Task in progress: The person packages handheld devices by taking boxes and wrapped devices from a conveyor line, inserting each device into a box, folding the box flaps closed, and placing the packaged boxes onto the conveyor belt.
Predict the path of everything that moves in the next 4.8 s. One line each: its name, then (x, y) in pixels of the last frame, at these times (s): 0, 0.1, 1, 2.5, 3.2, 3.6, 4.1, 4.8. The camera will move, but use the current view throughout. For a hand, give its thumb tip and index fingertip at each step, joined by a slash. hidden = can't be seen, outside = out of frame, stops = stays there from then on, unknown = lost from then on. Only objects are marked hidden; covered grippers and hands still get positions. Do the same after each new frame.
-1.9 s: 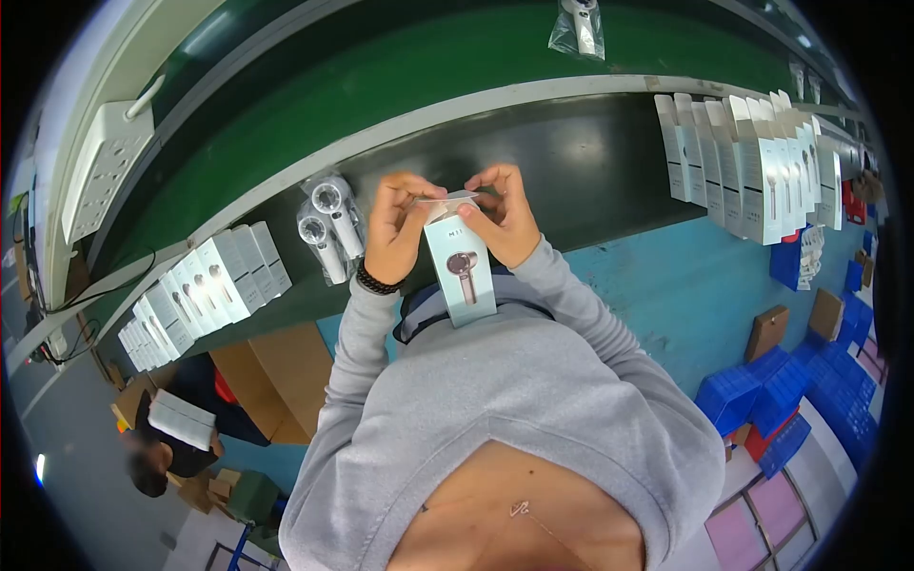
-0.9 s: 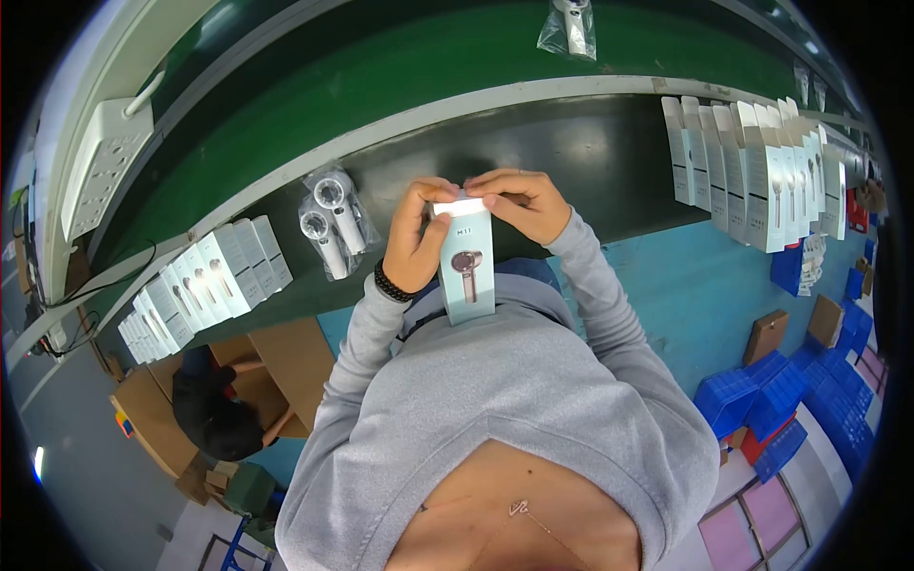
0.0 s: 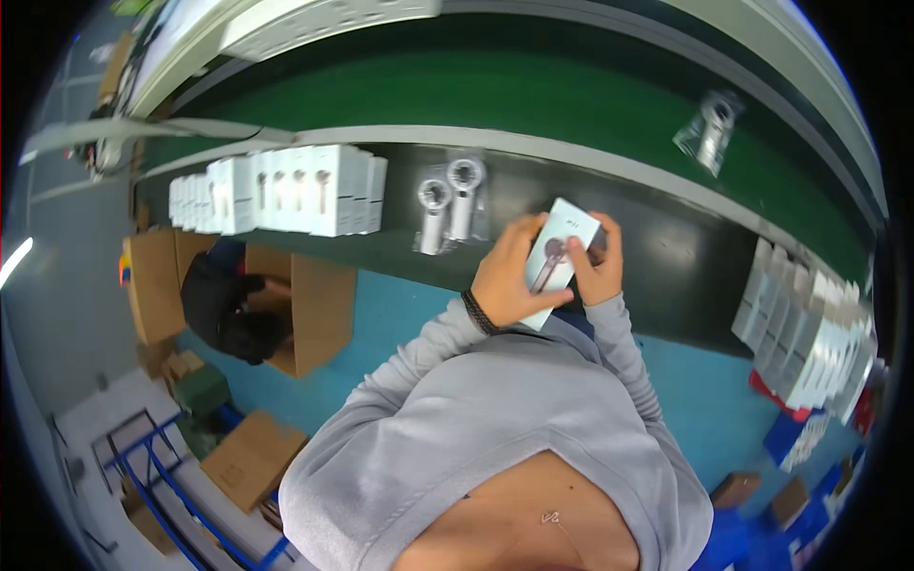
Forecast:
pale blue product box: (556, 260) (523, 239) (230, 186) hidden hidden hidden hidden hidden
pale blue product box: hidden hidden hidden (576, 204) (571, 223) (571, 239) (557, 245) (545, 234)
white handheld fan in clear bag: (711, 131) (711, 131) (711, 131) (711, 131) (639, 139) (641, 146) (631, 135) (643, 200)
left hand: (562, 287)/(542, 218) (525, 288)/(499, 213) (248, 199)/(226, 189) (580, 227)/(563, 175) (564, 259)/(549, 205) (566, 273)/(553, 216) (550, 283)/(536, 227) (546, 259)/(530, 199)
right hand: (571, 241)/(587, 217) (536, 221)/(553, 192) (628, 254)/(646, 240) (687, 151)/(711, 145) (666, 101)/(667, 107) (685, 127)/(690, 140) (679, 120)/(676, 129) (714, 197)/(727, 224)

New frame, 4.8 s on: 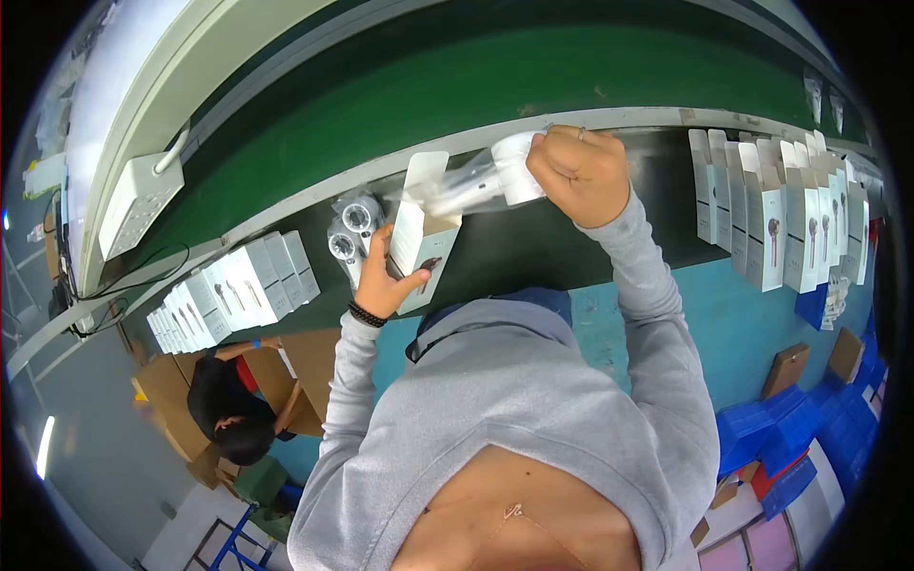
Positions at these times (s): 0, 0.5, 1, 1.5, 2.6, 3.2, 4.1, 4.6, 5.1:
pale blue product box: (423, 253) (442, 254) (454, 256) (461, 275) (440, 317) (451, 319) (454, 314) (454, 311) (422, 285)
white handheld fan in clear bag: (493, 177) (468, 204) hidden hidden hidden hidden hidden hidden hidden
left hand: (432, 276)/(397, 227) (441, 283)/(412, 233) (456, 272)/(428, 224) (460, 279)/(438, 231) (396, 273)/(409, 267) (415, 278)/(421, 268) (428, 271)/(437, 257) (430, 267)/(440, 258) (424, 300)/(372, 255)
right hand: (535, 146)/(566, 169) (475, 172)/(497, 169) (449, 202)/(469, 199) (468, 221)/(464, 214) (439, 281)/(428, 272) (447, 276)/(444, 260) (454, 260)/(450, 259) (462, 258)/(453, 254) (430, 264)/(429, 231)

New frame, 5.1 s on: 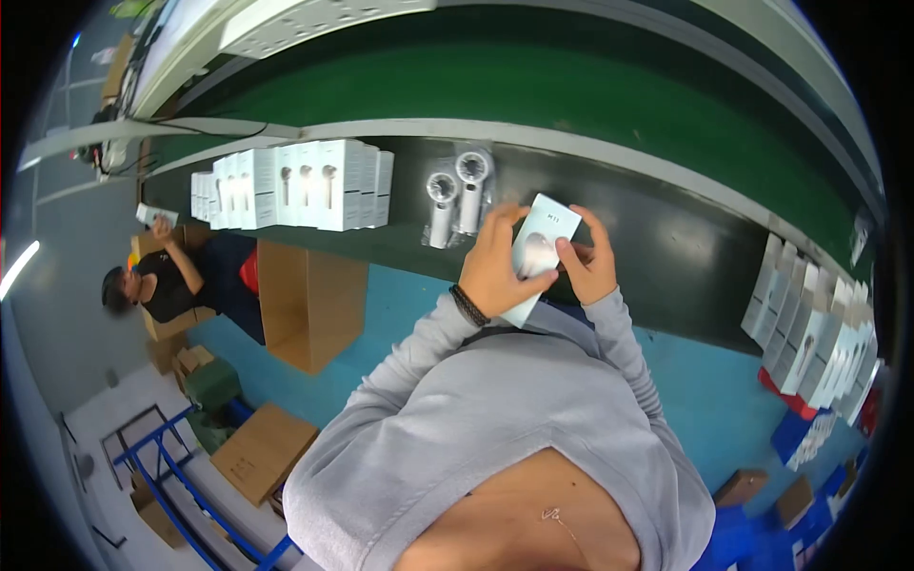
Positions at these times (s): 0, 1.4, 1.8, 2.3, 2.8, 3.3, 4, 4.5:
pale blue product box: (537, 257) (272, 198) stops
pale blue product box: (797, 354) (802, 332) (575, 209) (409, 235) (388, 250) (451, 239) (504, 273) (521, 269)
white handheld fan in clear bag: (470, 188) (470, 188) (470, 188) (472, 194) (476, 211) (567, 215) (630, 228) (610, 232)
left hand: (550, 271)/(525, 205) (432, 170)/(413, 147) (562, 255)/(549, 210) (405, 276)/(387, 225) (404, 283)/(380, 221) (444, 269)/(431, 217) (514, 281)/(501, 252) (521, 291)/(516, 253)
right hand: (561, 241)/(570, 211) (780, 347)/(798, 352) (572, 257)/(600, 245) (449, 152)/(474, 126) (488, 168)/(500, 175) (614, 202)/(630, 220) (691, 232)/(709, 259) (651, 216)/(671, 232)

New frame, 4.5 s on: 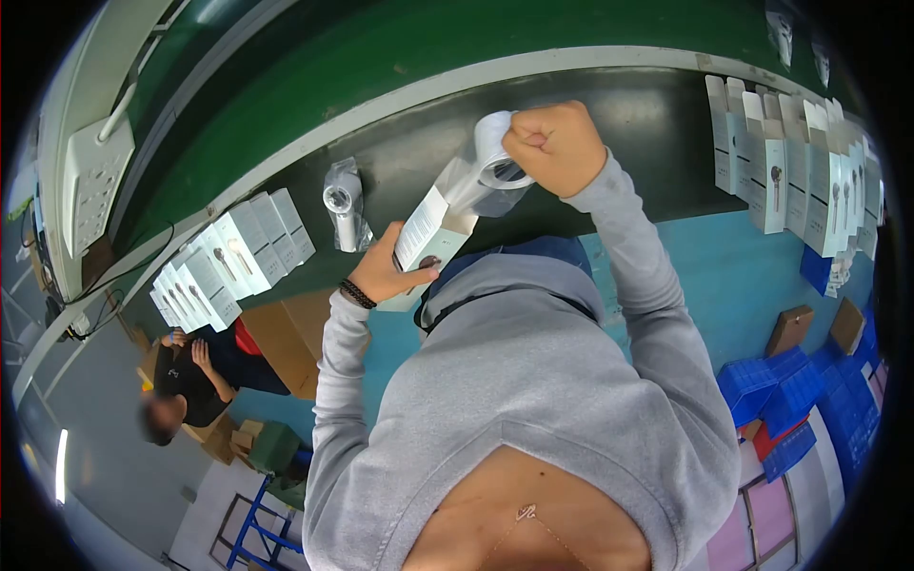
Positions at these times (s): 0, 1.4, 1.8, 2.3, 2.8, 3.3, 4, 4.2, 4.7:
pale blue product box: (428, 246) (442, 251) (455, 241) (466, 262) stops
left hand: (435, 270)/(418, 232) (458, 244)/(444, 175) (466, 228)/(440, 174) (426, 201)/(437, 192) (445, 211)/(448, 205) (449, 214)/(452, 179) (448, 203)/(457, 186) (443, 203)/(453, 187) (438, 211)/(453, 194)
right hand: (511, 136)/(545, 141) (462, 199)/(476, 180) (504, 167)/(503, 138) (476, 207)/(459, 198) (476, 211)/(481, 183) (486, 207)/(466, 188) (489, 197)/(471, 179) (491, 196)/(469, 183) (490, 197)/(467, 186)

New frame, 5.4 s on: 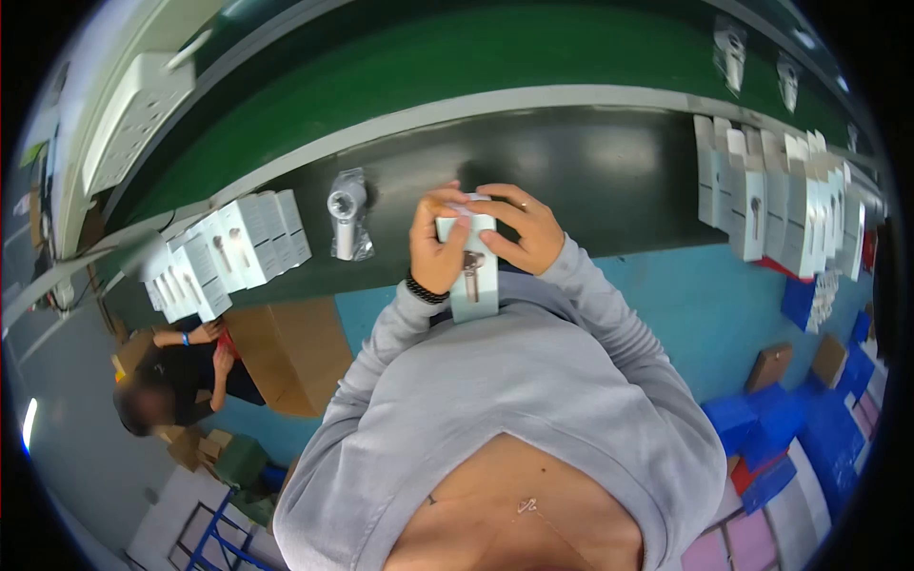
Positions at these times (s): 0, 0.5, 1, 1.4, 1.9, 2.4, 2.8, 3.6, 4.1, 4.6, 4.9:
pale blue product box: (471, 264) (300, 228) (210, 276) (203, 262) stops
pale blue product box: (748, 214) (748, 214) (748, 214) (748, 214) (748, 214) (746, 202) (472, 180) (287, 295) (323, 274) (355, 257) (379, 264)
white handheld fan in clear bag: (344, 220) (344, 220) (344, 220) (344, 220) (344, 220) (344, 220) (344, 220) (333, 228) (385, 203) (492, 167) (502, 172)
left hand: (466, 218)/(457, 216) (315, 264)/(265, 236) (225, 287)/(193, 286) (219, 274)/(189, 268) (206, 268)/(184, 263) (323, 198)/(302, 177) (462, 235)/(421, 179) (302, 312)/(262, 287) (324, 299)/(294, 268) (369, 277)/(326, 241) (382, 261)/(370, 243)
right hand: (486, 235)/(475, 204) (368, 218)/(364, 165) (443, 187)/(450, 160) (418, 197)/(423, 174) (640, 172)/(670, 159) (732, 228)/(757, 223) (471, 221)/(504, 195) (318, 196)/(334, 190) (402, 166)/(415, 176) (546, 141)/(548, 168) (570, 141)/(577, 167)

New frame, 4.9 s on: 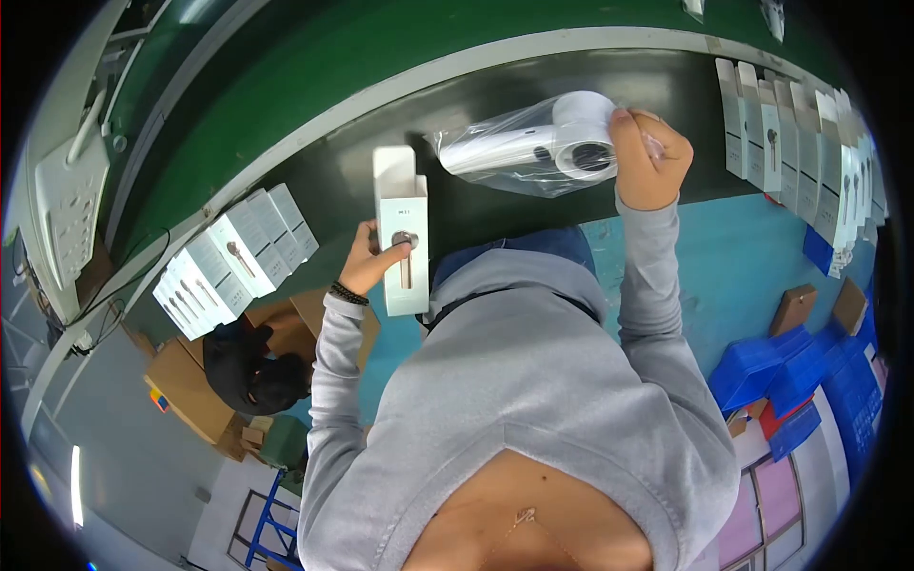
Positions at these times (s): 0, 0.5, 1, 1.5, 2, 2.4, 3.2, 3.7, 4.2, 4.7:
pale blue product box: (404, 248) (439, 235) (454, 226) (468, 235) (472, 236) (476, 231) (507, 214) (498, 231) (493, 235) (491, 242)
white handheld fan in clear bag: (536, 144) (559, 179) (481, 181) hidden hidden hidden hidden hidden hidden hidden
left hand: (407, 246)/(390, 226) (441, 287)/(408, 224) (474, 279)/(439, 208) (474, 254)/(452, 189) (485, 237)/(482, 163) (490, 227)/(478, 162) (524, 198)/(514, 158) (482, 185)/(482, 166) (477, 185)/(467, 145) (463, 176)/(474, 170)
right hand: (617, 109)/(625, 139) (640, 150)/(655, 180) (488, 205)/(502, 206) (497, 215)/(484, 215) (482, 175)/(496, 154) (507, 170)/(495, 155) (518, 149)/(513, 123) (514, 169)/(510, 141) (498, 167)/(489, 137) (507, 170)/(492, 142)

